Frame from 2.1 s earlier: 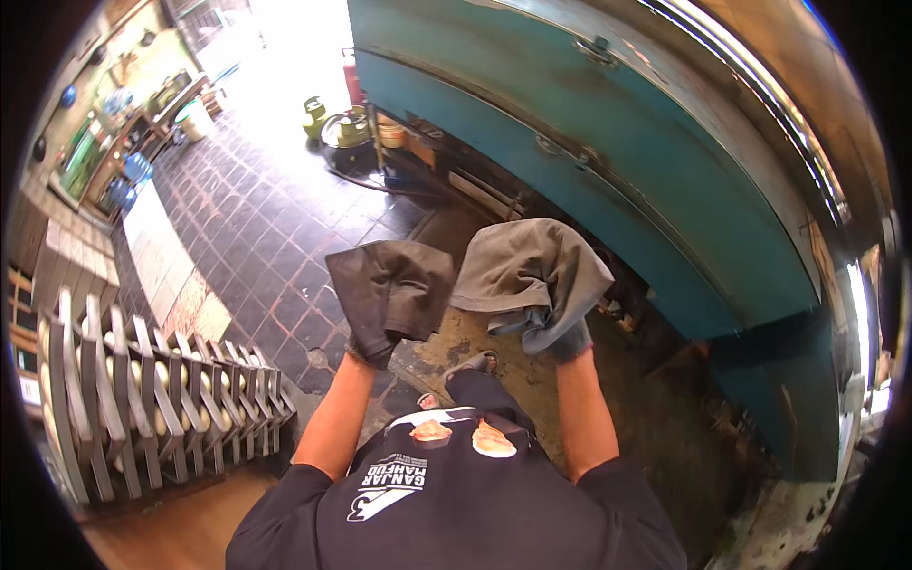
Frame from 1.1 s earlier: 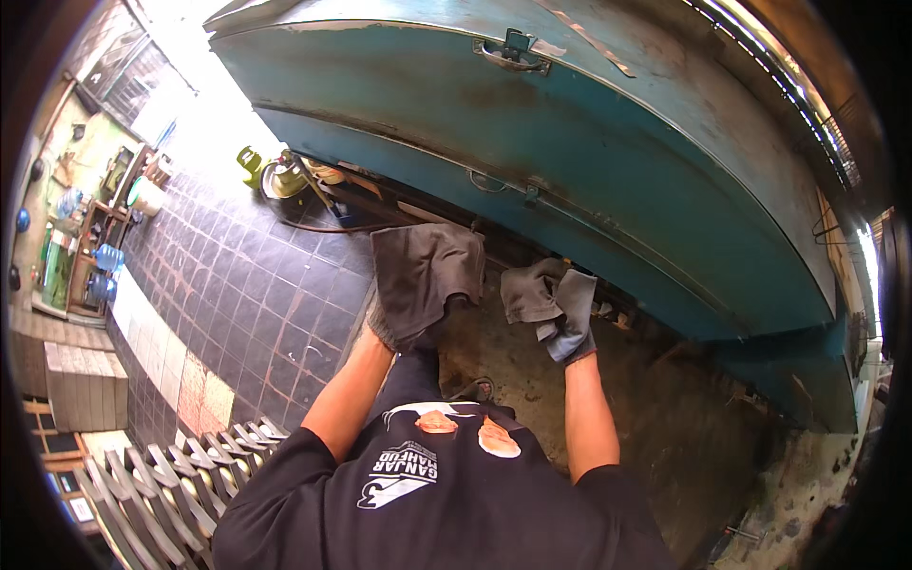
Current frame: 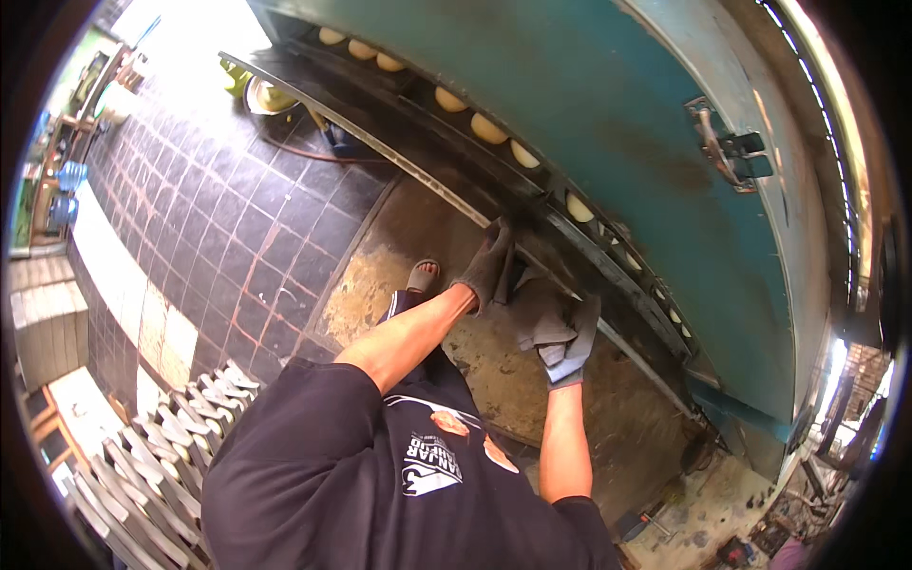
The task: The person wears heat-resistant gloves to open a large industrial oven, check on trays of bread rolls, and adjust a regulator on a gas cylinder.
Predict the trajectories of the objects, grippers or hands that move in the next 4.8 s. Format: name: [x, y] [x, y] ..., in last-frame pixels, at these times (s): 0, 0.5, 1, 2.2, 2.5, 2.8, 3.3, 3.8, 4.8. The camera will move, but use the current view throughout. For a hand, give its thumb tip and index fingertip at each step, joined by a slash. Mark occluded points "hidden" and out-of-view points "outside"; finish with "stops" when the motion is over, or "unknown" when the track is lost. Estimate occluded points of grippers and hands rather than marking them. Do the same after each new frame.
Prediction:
dark brown cloth: [494, 264] [460, 291] [314, 231] [224, 274] [218, 273] [221, 270] [221, 267] [233, 248] [303, 156]
light grey cloth: [550, 319] [497, 196] [464, 234] [449, 134] [429, 107] [442, 164] [389, 245] [381, 299] [387, 241]
teal drop-down oven door: [492, 231] [431, 214] stops
silver tray of bread rolls: [487, 134] [464, 129] [454, 149] [267, 176] [257, 173] [255, 175] [256, 176] [256, 155] [287, 135]
dark tray of bread rolls: [359, 54] [359, 54] [359, 54] [359, 54] [354, 59] [390, 84] [441, 156] [423, 213] [388, 219]
metal tray of golden rolls: [601, 239] [601, 239] [601, 239] [601, 239] [601, 239] [601, 239] [601, 239] [601, 239] [588, 313]
left hand: [506, 226]/[515, 226] [474, 273]/[475, 279] [287, 213]/[308, 225] [231, 262]/[232, 261] [225, 261]/[227, 260] [224, 258]/[226, 257] [227, 254]/[228, 256] [239, 234]/[243, 237] [319, 174]/[320, 138]
right hand: [580, 301]/[575, 282] [506, 167]/[492, 172] [489, 200]/[472, 198] [431, 120]/[436, 114] [415, 100]/[418, 94] [428, 153]/[433, 146] [394, 227]/[392, 225] [388, 279]/[393, 272] [384, 235]/[400, 218]

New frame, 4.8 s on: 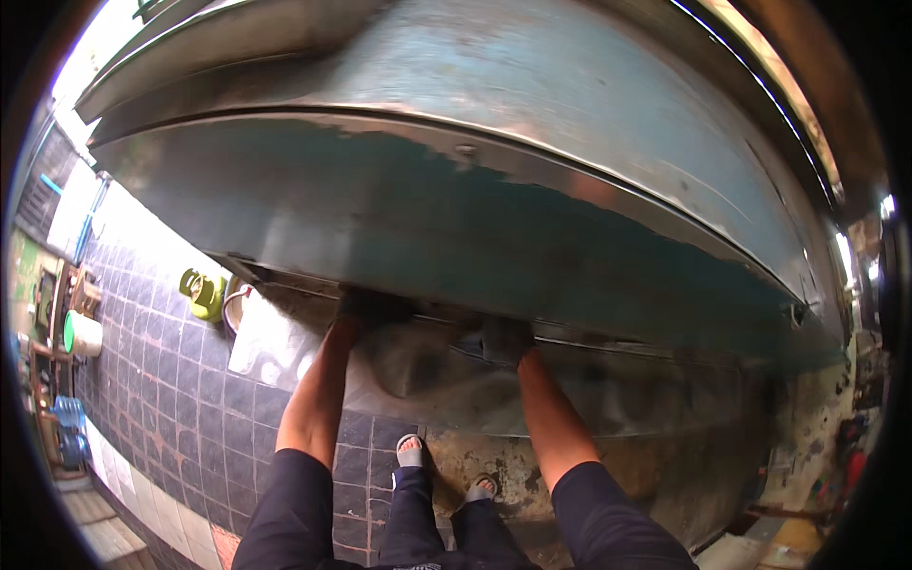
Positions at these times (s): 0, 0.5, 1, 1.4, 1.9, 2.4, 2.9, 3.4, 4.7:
dark brown cloth: [379, 305] [593, 410] [611, 419] [596, 461] [594, 509] [585, 522] [579, 525] [587, 525] [592, 525]
light grey cloth: [492, 342] [646, 363] [625, 400] [644, 471] [693, 371] [685, 373] [697, 348] [659, 355] [682, 331]
silver tray of bread rolls: [356, 289] [337, 267] [318, 243] [303, 225] stops
dark tray of bread rolls: [492, 319] [527, 312] [557, 305] [577, 300] stops
metal tray of golden rolls: [629, 313] [638, 339] [626, 352] [643, 402] [619, 426] [612, 438] [609, 438] [615, 440] [620, 437]
metal tray of golden rolls: [669, 257] [669, 257] [669, 257] [669, 257] [669, 257] [715, 343] [668, 332] [668, 327] [650, 330]
left hand: [404, 314]/[386, 283] [597, 407]/[584, 381] [607, 400]/[620, 397] [605, 444]/[603, 449] [593, 499]/[592, 500] [584, 512]/[582, 510] [578, 513]/[576, 515] [587, 513]/[586, 514] [593, 516]/[590, 516]
right hand: [487, 338]/[491, 320] [641, 348]/[639, 348] [631, 382]/[622, 386] [646, 458]/[640, 459] [682, 372]/[681, 360] [683, 359]/[680, 351] [690, 343]/[687, 337] [666, 338]/[656, 335] [674, 328]/[671, 321]

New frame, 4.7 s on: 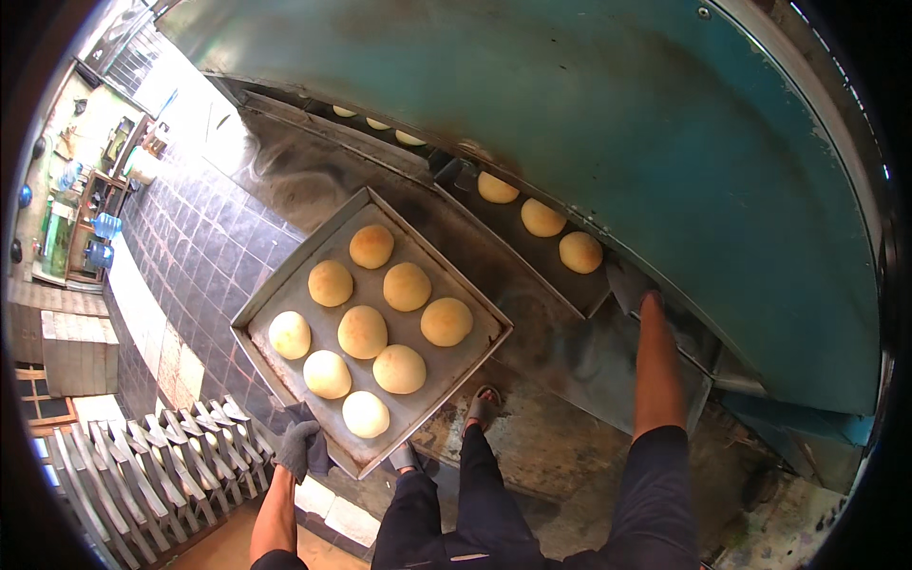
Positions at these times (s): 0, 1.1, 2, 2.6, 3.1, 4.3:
dark brown cloth: [304, 436] [343, 455] [346, 441] [210, 345] [317, 354] [637, 237]
light grey cloth: [627, 284] [588, 344] [463, 467] [430, 493] [707, 379] [635, 552]
metal tray of golden rolls: [366, 331] [364, 305] [501, 194] [494, 257] [531, 266] [624, 144]
metal tray of golden rolls: [533, 231] [478, 162] stops
left hand: [313, 427]/[313, 427] [347, 427]/[352, 425] [358, 425]/[402, 425] [192, 311]/[220, 310] [326, 319]/[342, 342] [640, 191]/[646, 212]
right hand: [610, 270]/[610, 260] [592, 305]/[590, 297] [456, 458]/[433, 438] [438, 456]/[439, 457] [697, 352]/[697, 352] [653, 533]/[649, 513]

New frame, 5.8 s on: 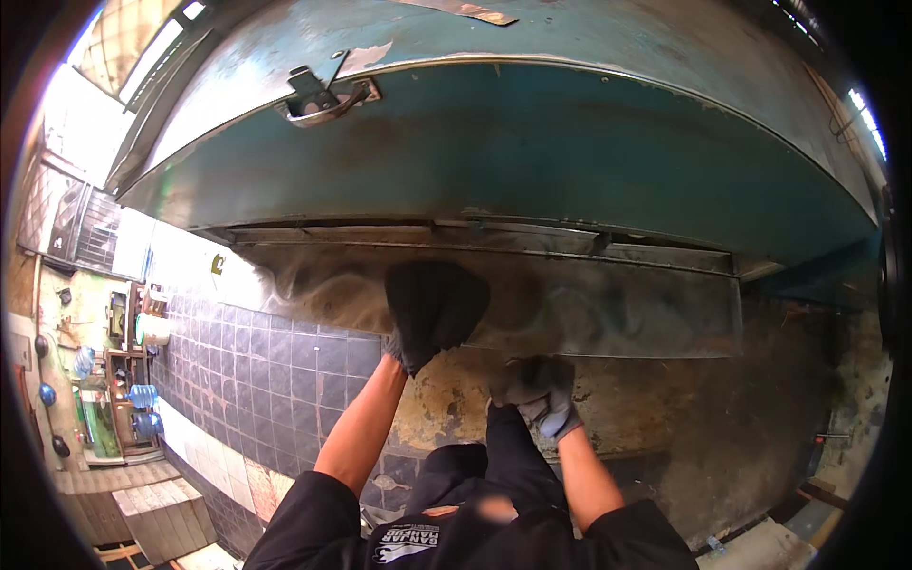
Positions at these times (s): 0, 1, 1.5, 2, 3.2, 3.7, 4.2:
dark brown cloth: [435, 304] [407, 384] [430, 385] [424, 374] [411, 389] [353, 377] [475, 253]
light grey cloth: [536, 389] [515, 368] [596, 405] [570, 389] [492, 280] [501, 288] [527, 383]
metal tray of golden rolls: [513, 237] [484, 282] [489, 298] [493, 309] [508, 237] [498, 236] hidden
left hand: [434, 304]/[447, 293] [409, 374]/[417, 361] [437, 394]/[439, 373] [428, 367]/[439, 365] [419, 391]/[410, 366] [368, 372]/[365, 358] [497, 256]/[497, 264]
right hand: [550, 360]/[533, 358] [538, 339]/[521, 336] [585, 396]/[592, 396] [547, 375]/[556, 373] [500, 247]/[489, 250] [493, 280]/[498, 265] [526, 369]/[517, 360]

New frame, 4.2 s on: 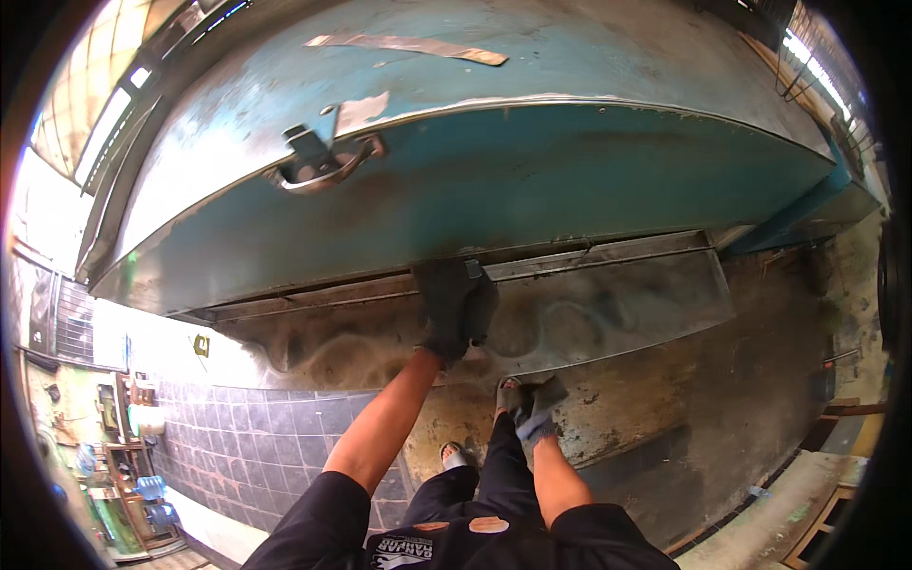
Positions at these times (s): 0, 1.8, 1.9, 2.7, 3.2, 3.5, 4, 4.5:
dark brown cloth: [456, 299] [401, 553] [399, 561] outside [205, 541] [163, 505] [148, 426] [134, 413]
light grey cloth: [536, 405] [443, 415] [433, 424] [282, 455] [189, 489] [151, 476] [159, 437] [144, 426]
left hand: [477, 296]/[480, 303] [400, 542]/[386, 537] [398, 548]/[384, 543] [291, 565]/[284, 563] [201, 524]/[196, 522] [164, 498]/[161, 491] [148, 436]/[151, 422] [138, 419]/[144, 410]
right hand: [531, 392]/[519, 386] [417, 408]/[430, 416] [408, 408]/[420, 422] [267, 458]/[285, 457] [178, 479]/[190, 487] [134, 451]/[153, 476] [155, 443]/[164, 427] [147, 403]/[156, 390]

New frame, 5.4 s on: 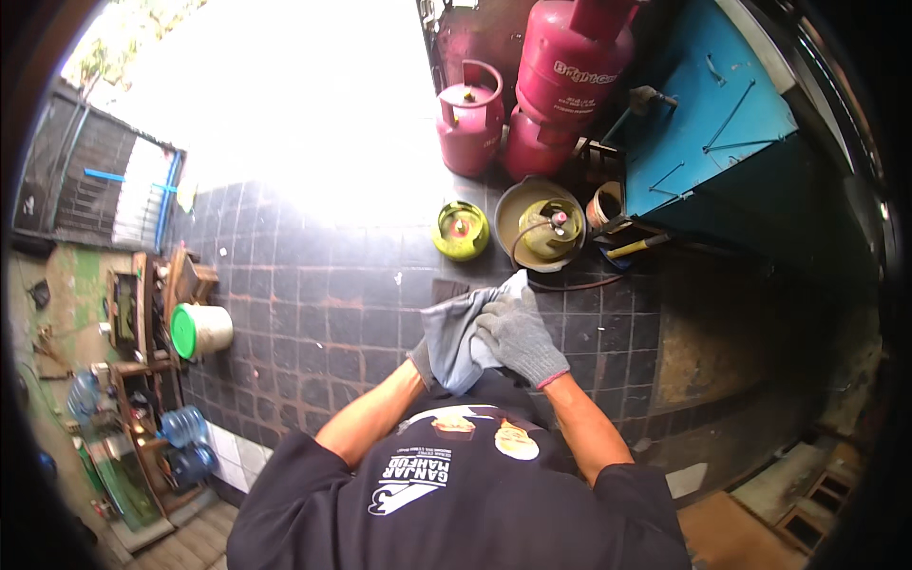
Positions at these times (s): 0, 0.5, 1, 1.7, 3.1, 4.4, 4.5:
dark brown cloth: [447, 292] [374, 243] [370, 236] [364, 234] [344, 156] [310, 15] [312, 12]
light grey cloth: [466, 335] [404, 260] [365, 259] [352, 252] [356, 176] [314, 27] [314, 24]
small green gas cylinder: [460, 231] [460, 231] [464, 227] [467, 250] [461, 175] stops
left hand: [479, 324]/[501, 305] [407, 245]/[423, 244] [361, 249]/[372, 254] [367, 238]/[378, 243] [363, 161]/[373, 159] [322, 23]/[332, 22] [323, 21]/[333, 20]
right hand: [489, 326]/[488, 313] [489, 218]/[485, 226] [474, 225]/[464, 234] [491, 234]/[487, 235] [451, 199]/[450, 205] outside outside

